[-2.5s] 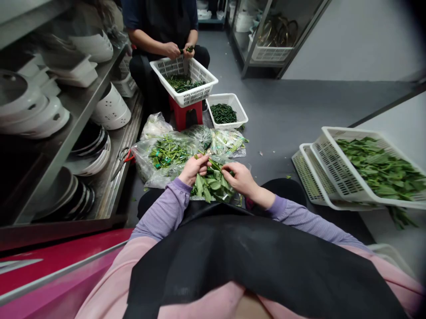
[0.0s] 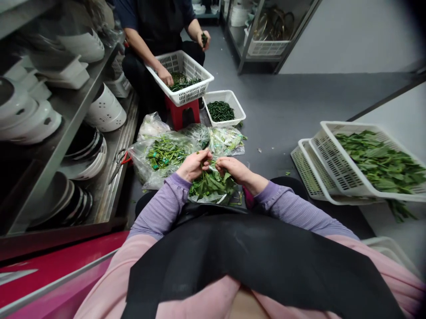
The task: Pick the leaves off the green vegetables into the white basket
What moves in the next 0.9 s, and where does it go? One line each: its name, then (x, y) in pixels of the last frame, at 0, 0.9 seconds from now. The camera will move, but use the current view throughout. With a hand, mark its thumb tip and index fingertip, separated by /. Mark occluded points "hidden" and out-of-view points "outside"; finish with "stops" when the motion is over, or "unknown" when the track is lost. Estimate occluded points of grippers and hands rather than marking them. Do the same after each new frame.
right hand: (219, 165)/(220, 169) (209, 170)/(207, 171)

